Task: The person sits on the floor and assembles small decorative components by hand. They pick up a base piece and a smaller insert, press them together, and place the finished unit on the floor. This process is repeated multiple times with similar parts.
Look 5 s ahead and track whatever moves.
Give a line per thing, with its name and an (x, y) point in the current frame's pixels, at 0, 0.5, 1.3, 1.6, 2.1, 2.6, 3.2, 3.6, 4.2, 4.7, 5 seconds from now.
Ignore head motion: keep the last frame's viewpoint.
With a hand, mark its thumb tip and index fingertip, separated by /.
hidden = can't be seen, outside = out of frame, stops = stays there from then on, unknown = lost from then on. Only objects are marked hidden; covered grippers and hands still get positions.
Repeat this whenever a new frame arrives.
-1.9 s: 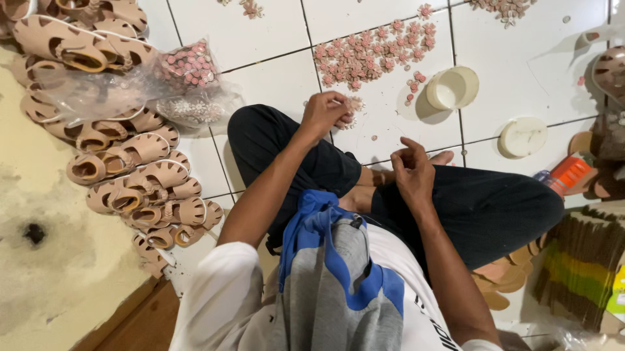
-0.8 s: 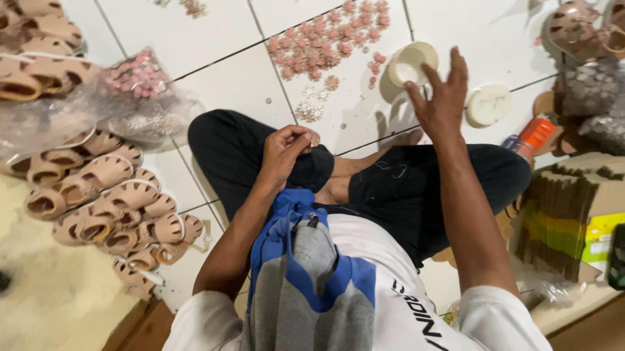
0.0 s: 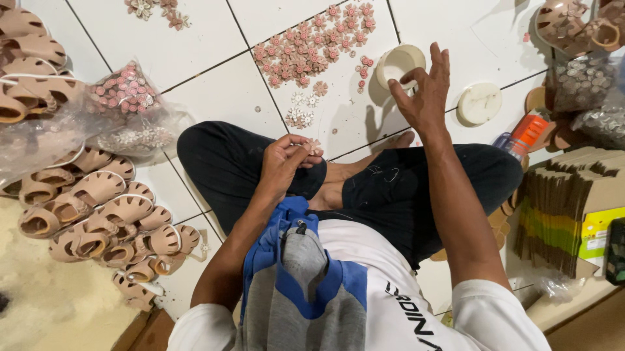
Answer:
beige flower cutout: (312, 147) (335, 150) (339, 151) (338, 151) (339, 152) (318, 152) (310, 155) (312, 153) (326, 157) (330, 161) (331, 162)
small pink flower center: (361, 84) (361, 84) (361, 84) (361, 84) (361, 84) (361, 84) (360, 78) (358, 101) (353, 144) (339, 159) (340, 160)
left hand: (308, 144)/(312, 145) (327, 149)/(329, 148) (329, 152)/(342, 150) (330, 154)/(343, 151) (329, 152)/(341, 151) (308, 151)/(319, 154) (300, 153)/(311, 156) (302, 153)/(312, 156) (317, 157)/(326, 158) (320, 160)/(330, 160) (320, 161)/(330, 160)
right hand: (387, 79)/(401, 80) (345, 145)/(350, 126) (345, 162)/(338, 158) (345, 162)/(336, 156) (340, 169)/(347, 166) (361, 118)/(368, 97) (348, 94)/(352, 74) (342, 103)/(347, 87) (351, 148)/(363, 118) (344, 162)/(352, 135) (342, 162)/(351, 138)

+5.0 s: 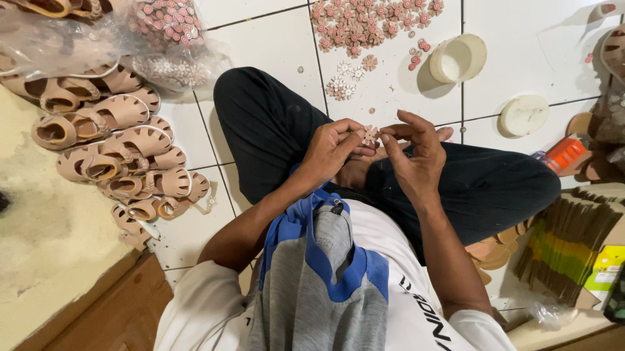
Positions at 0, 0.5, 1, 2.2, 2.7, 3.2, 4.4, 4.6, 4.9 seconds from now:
left hand: (360, 132)/(369, 134) (364, 133)/(373, 135) (365, 135)/(375, 139) (369, 142)/(368, 143) (368, 142)/(367, 144) (369, 138)/(369, 142) stops
right hand: (384, 136)/(401, 112) (378, 139)/(397, 116) (389, 130)/(403, 108) (377, 141)/(388, 116) (377, 143)/(387, 118) (385, 136)/(391, 117) (377, 141)/(386, 124) stops

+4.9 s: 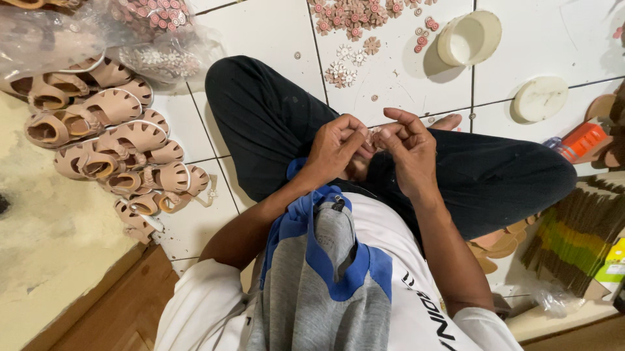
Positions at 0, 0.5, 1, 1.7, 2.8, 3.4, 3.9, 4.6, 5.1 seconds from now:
beige flower cutout: (373, 135) (377, 136) (378, 135) (376, 139) (372, 125) (361, 91) (349, 52) outside outside
small pink flower center: hidden (378, 135) (378, 134) hidden (374, 125) (363, 91) (351, 51) hidden hidden
left hand: (365, 130)/(366, 136) (367, 133)/(370, 136) (367, 127)/(373, 134) (372, 138)/(369, 140) (361, 124)/(363, 126) (352, 90)/(355, 91) (350, 42)/(350, 46) outside outside
right hand: (384, 132)/(387, 112) (391, 130)/(395, 112) (395, 128)/(397, 112) (386, 136)/(392, 114) (445, 120)/(459, 103) (514, 126)/(530, 118) (516, 120)/(531, 111) (510, 118)/(532, 107) (510, 119)/(532, 108)

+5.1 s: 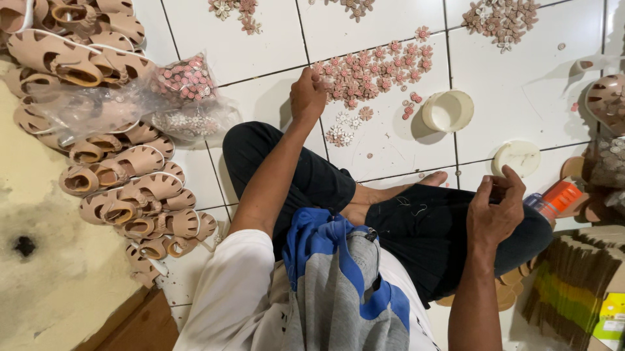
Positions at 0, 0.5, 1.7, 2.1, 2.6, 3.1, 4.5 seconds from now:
beige flower cutout: hidden hidden (365, 150) (375, 169) (345, 165) (349, 161) (376, 177)
left hand: (323, 73)/(319, 70) (324, 86)/(322, 93) (363, 149)/(370, 149) (374, 166)/(375, 167) (343, 160)/(346, 159) (344, 158)/(346, 159) (369, 178)/(380, 178)
right hand: (489, 179)/(505, 171) (493, 183)/(507, 174) (390, 165)/(401, 147) (386, 171)/(397, 150) (422, 115)/(441, 104) (427, 116)/(440, 116) (383, 188)/(379, 183)

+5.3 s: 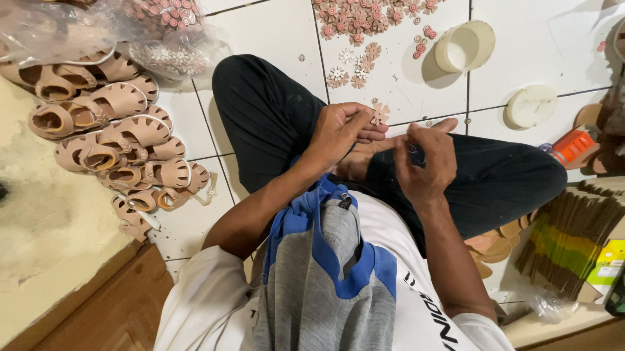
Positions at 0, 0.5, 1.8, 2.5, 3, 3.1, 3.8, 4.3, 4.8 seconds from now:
beige flower cutout: (380, 113) (348, 99) (383, 109) (387, 114) (387, 114) (387, 116) (387, 121) (385, 122) (383, 127)
small pink flower center: (417, 55) (417, 55) (400, 117) (390, 116) (388, 117) (388, 117) (388, 123) (386, 126) (384, 128)
left hand: (370, 109)/(380, 120) (335, 96)/(348, 106) (373, 107)/(382, 115) (376, 113)/(389, 118) (377, 116)/(388, 121) (376, 115)/(387, 121) (379, 119)/(389, 124) (383, 125)/(385, 128) (375, 125)/(375, 128)
right hand: (401, 132)/(414, 126) (391, 104)/(399, 84) (408, 120)/(439, 93) (394, 125)/(416, 104) (389, 125)/(407, 104) (391, 125)/(414, 102) (394, 121)/(407, 99) (396, 122)/(405, 102) (396, 125)/(404, 104)

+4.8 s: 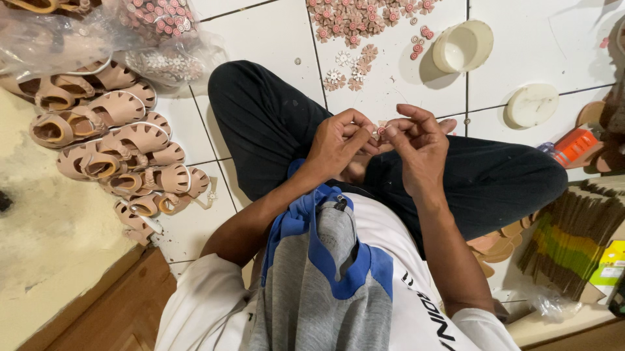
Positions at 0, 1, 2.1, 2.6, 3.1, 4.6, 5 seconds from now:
beige flower cutout: (379, 132) (380, 130) (339, 73) (332, 0) outside hidden hidden
beige flower cutout: hidden hidden hidden hidden hidden (369, 66) (379, 98)
left hand: (371, 130)/(372, 132) (370, 129)/(372, 131) (338, 64)/(340, 70) (346, 1)/(340, 0) outside/(320, 8) (375, 52)/(366, 50) (380, 95)/(373, 85)
right hand: (392, 129)/(400, 108) (403, 124)/(398, 111) (406, 133)/(416, 113) (393, 133)/(403, 119) (391, 134)/(403, 115) (391, 133)/(400, 117) (384, 103)/(400, 81)

